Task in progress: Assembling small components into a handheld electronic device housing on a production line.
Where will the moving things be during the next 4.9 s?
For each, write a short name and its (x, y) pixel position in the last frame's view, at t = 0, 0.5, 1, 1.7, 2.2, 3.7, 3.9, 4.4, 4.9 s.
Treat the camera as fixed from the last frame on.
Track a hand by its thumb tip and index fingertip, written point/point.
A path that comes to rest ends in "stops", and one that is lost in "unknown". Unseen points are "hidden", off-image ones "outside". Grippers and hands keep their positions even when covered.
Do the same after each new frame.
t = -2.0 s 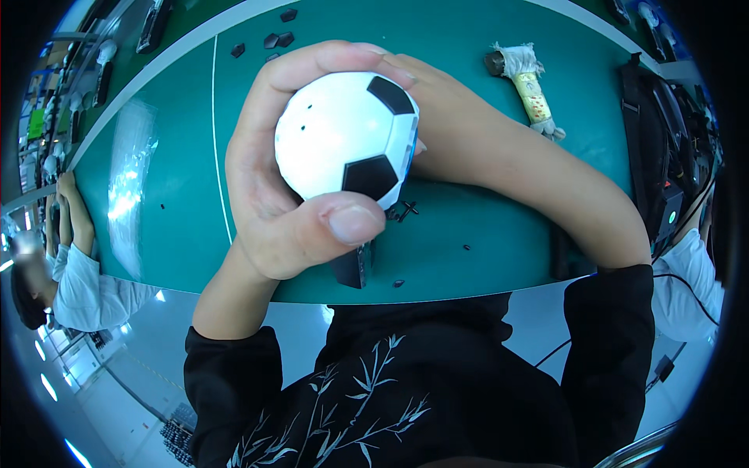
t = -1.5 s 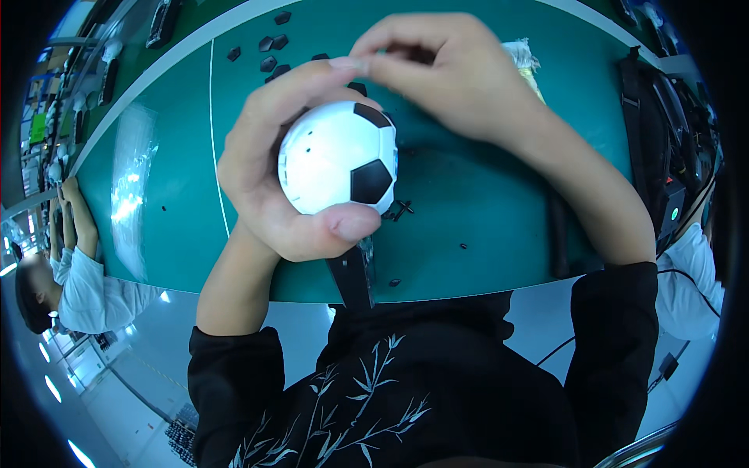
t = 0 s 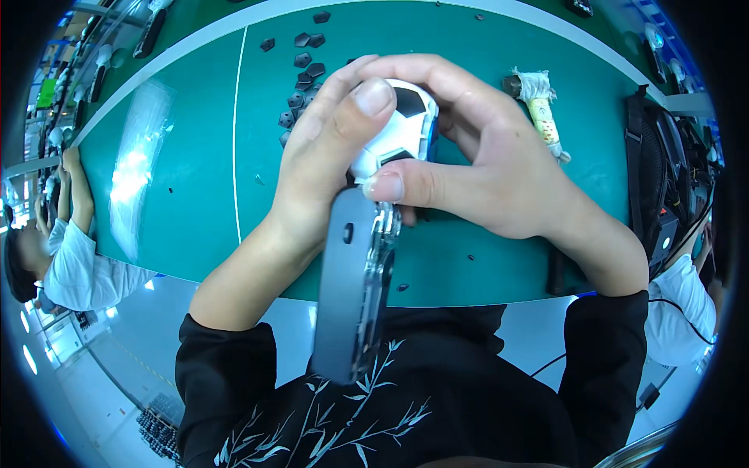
soccer-ball handheld fan: (369, 211) (405, 146) (239, 110) (308, 122) (285, 164) (253, 180) (272, 181) (270, 153) (508, 25)
black pentagon piece: hidden hidden hidden (386, 175) (391, 195) (436, 103) (443, 83) (434, 85) hidden
left hand: (390, 105)/(394, 70) (463, 221)/(396, 29) (176, 44)/outside (234, 24)/(360, 3) (232, 24)/(359, 21) (227, 67)/(349, 47) (254, 59)/(367, 49) (263, 55)/(329, 44) (365, 104)/(401, 93)
right hand: (390, 181)/(368, 86) (414, 164)/(408, 58) (404, 144)/(381, 103) (409, 179)/(403, 168) (400, 196)/(403, 182) (448, 114)/(443, 95) (456, 88)/(429, 68) (432, 122)/(402, 70) (422, 73)/(423, 44)

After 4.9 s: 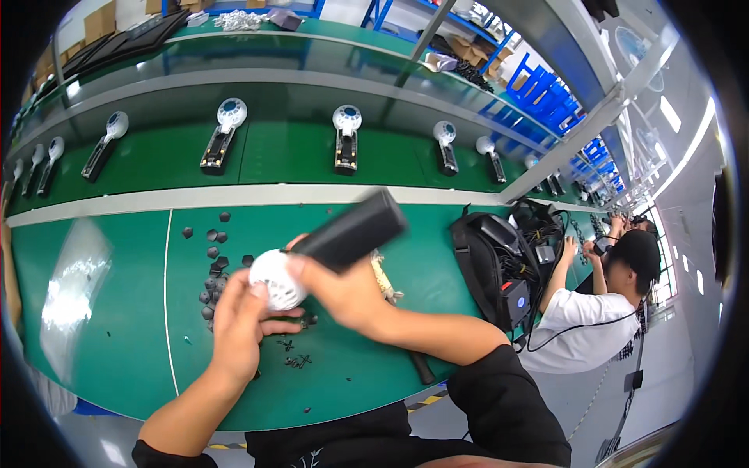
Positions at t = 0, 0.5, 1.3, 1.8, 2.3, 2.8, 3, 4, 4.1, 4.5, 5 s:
soccer-ball handheld fan: (318, 255) (316, 138) (350, 165) stops
soccer-ball handheld fan: (224, 133) (224, 133) (218, 141) (139, 343) (99, 370) hidden (37, 314) hidden hidden (47, 363) (54, 358)
black pentagon piece: hidden hidden hidden hidden hidden (195, 318) (194, 339) hidden hidden hidden hidden
black pentagon piece: hidden hidden hidden hidden hidden (251, 350) (251, 350) (251, 350) (251, 350) (254, 359) (198, 349)
left hand: (260, 288)/(280, 279) (275, 298)/(284, 282) (292, 281)/(299, 275) (185, 237)/(243, 259) (195, 271)/(249, 291) (141, 317)/(178, 258) (185, 370)/(181, 281) (116, 301)/(149, 265) (115, 292)/(149, 258) (120, 289)/(153, 261) (137, 293)/(168, 274)
right hand: (291, 268)/(292, 246) (328, 129)/(346, 133) (245, 134)/(260, 149) (298, 298)/(305, 259) (365, 210)/(360, 180) (209, 335)/(188, 306) (207, 355)/(194, 332) (245, 345)/(232, 326) (258, 350)/(245, 334) (267, 364)/(255, 353) (211, 373)/(191, 356)

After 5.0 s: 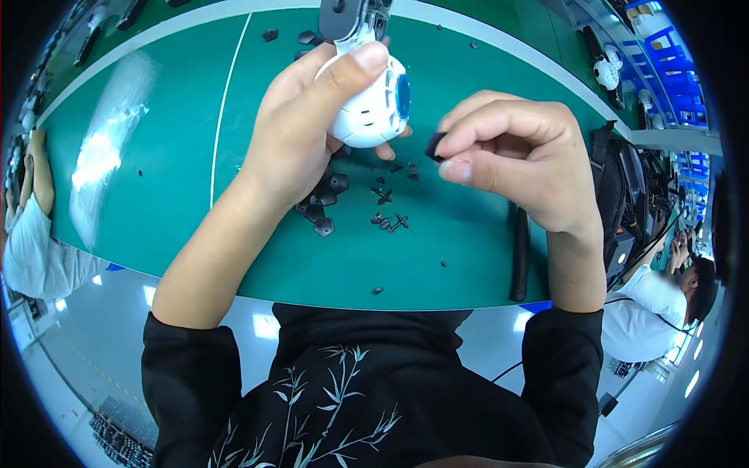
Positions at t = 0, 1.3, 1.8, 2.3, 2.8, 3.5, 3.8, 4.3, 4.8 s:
soccer-ball handheld fan: (365, 70) (397, 93) (338, 67) (338, 69) (376, 89) (395, 101) (381, 94) (364, 62) (328, 41)
black pentagon piece: hidden hidden (342, 178) (357, 193) (374, 176) (411, 138) (398, 127) hidden hidden
left hand: (381, 60)/(395, 57) (396, 107)/(420, 59) (370, 64)/(370, 5) (359, 69)/(353, 4) (365, 56)/(400, 38) (399, 85)/(423, 62) (416, 119)/(425, 62) (366, 53)/(374, 14) (351, 46)/outside
right hand: (449, 178)/(442, 152) (449, 156)/(439, 123) (365, 187)/(355, 170) (368, 196)/(358, 181) (424, 187)/(399, 159) (416, 155)/(408, 89) (416, 135)/(409, 68) (375, 157)/(365, 134) (367, 174)/(375, 161)

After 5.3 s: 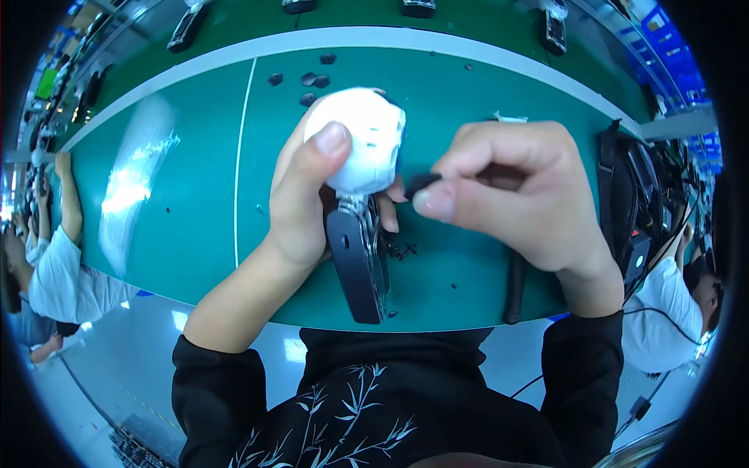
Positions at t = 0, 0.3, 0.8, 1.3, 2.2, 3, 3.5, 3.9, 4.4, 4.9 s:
soccer-ball handheld fan: (358, 187) (369, 199) (333, 244) (206, 371) (332, 204) (331, 220) (329, 229) (297, 203) (273, 180) (316, 214)
black pentagon piece: hidden hidden hidden hidden (378, 90) (351, 188) (387, 220) (416, 248) stops
black pentagon piece: hidden hidden hidden hidden hidden hidden hidden hidden (355, 158) (323, 174)
left hand: (334, 129)/(385, 97) (374, 174)/(391, 102) (443, 191)/(411, 115) (434, 216)/(420, 131) (350, 180)/(337, 123) (312, 126)/(350, 136) (317, 127)/(357, 154) (262, 96)/(320, 124) (231, 85)/(286, 97) (289, 111)/(332, 137)
right hand: (419, 216)/(438, 212) (415, 202)/(433, 209) (435, 188)/(458, 203) (366, 156)/(352, 130) (370, 111)/(356, 87) (353, 203)/(345, 174) (346, 205)/(341, 157) (367, 152)/(364, 130) (368, 151)/(361, 143) (330, 188)/(345, 181)

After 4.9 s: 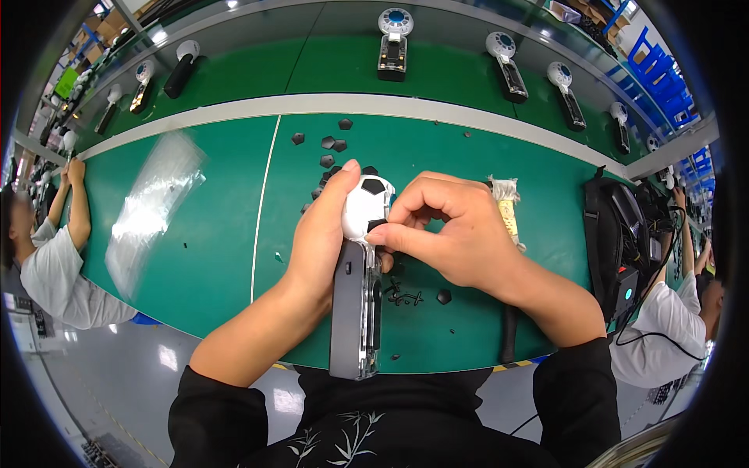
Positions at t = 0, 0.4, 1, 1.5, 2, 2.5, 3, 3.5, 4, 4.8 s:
soccer-ball handheld fan: (362, 263) (362, 264) (380, 258) (488, 55) stops
soccer-ball handheld fan: (394, 43) (394, 43) (394, 43) (394, 43) (451, 50) (241, 192) (166, 230) (175, 261) (290, 130) (363, 141)
left hand: (350, 167)/(381, 195) (359, 170)/(388, 202) (410, 239)/(401, 165) (365, 175)/(351, 133) (400, 185)/(390, 148) (335, 140)/(420, 187) (388, 182)/(417, 181) (406, 204)/(408, 169) (346, 166)/(359, 130) (343, 178)/(368, 136)
right hand: (382, 239)/(397, 234) (388, 231)/(389, 183) (402, 243)/(385, 178) (504, 79)/(518, 58) (471, 55)/(472, 56) (422, 108)/(409, 78) (403, 144)/(402, 112) (404, 182)/(396, 176) (419, 119)/(411, 114) (381, 191)/(375, 167)

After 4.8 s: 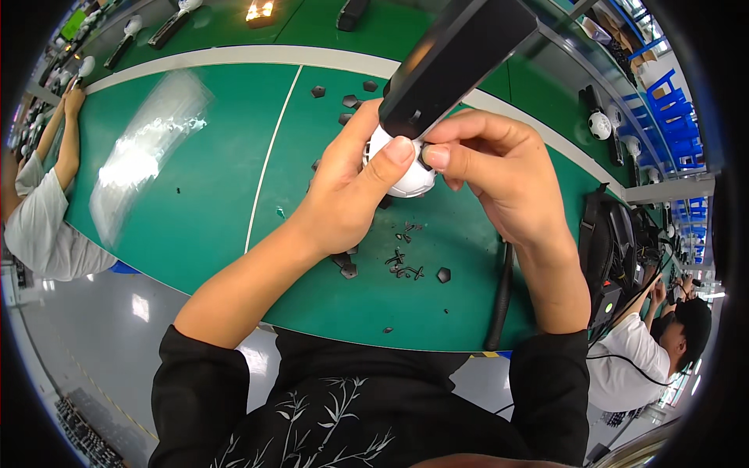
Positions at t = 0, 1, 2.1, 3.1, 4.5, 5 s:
soccer-ball handheld fan: (424, 111) (366, 131) (129, 114) (351, 111) (335, 106) (348, 114)
black pentagon piece: hidden hidden hidden hidden (363, 208) (397, 152)
left hand: (405, 141)/(425, 107) (423, 156)/(425, 127) (348, 114)/(358, 99) (365, 119)/(378, 96) (352, 125)/(337, 56) (337, 107)/(349, 73)
right hand: (432, 160)/(428, 137) (432, 164)/(435, 124) (372, 189)/(366, 169) (401, 170)/(397, 153) (390, 205)/(379, 193) (410, 165)/(401, 135)

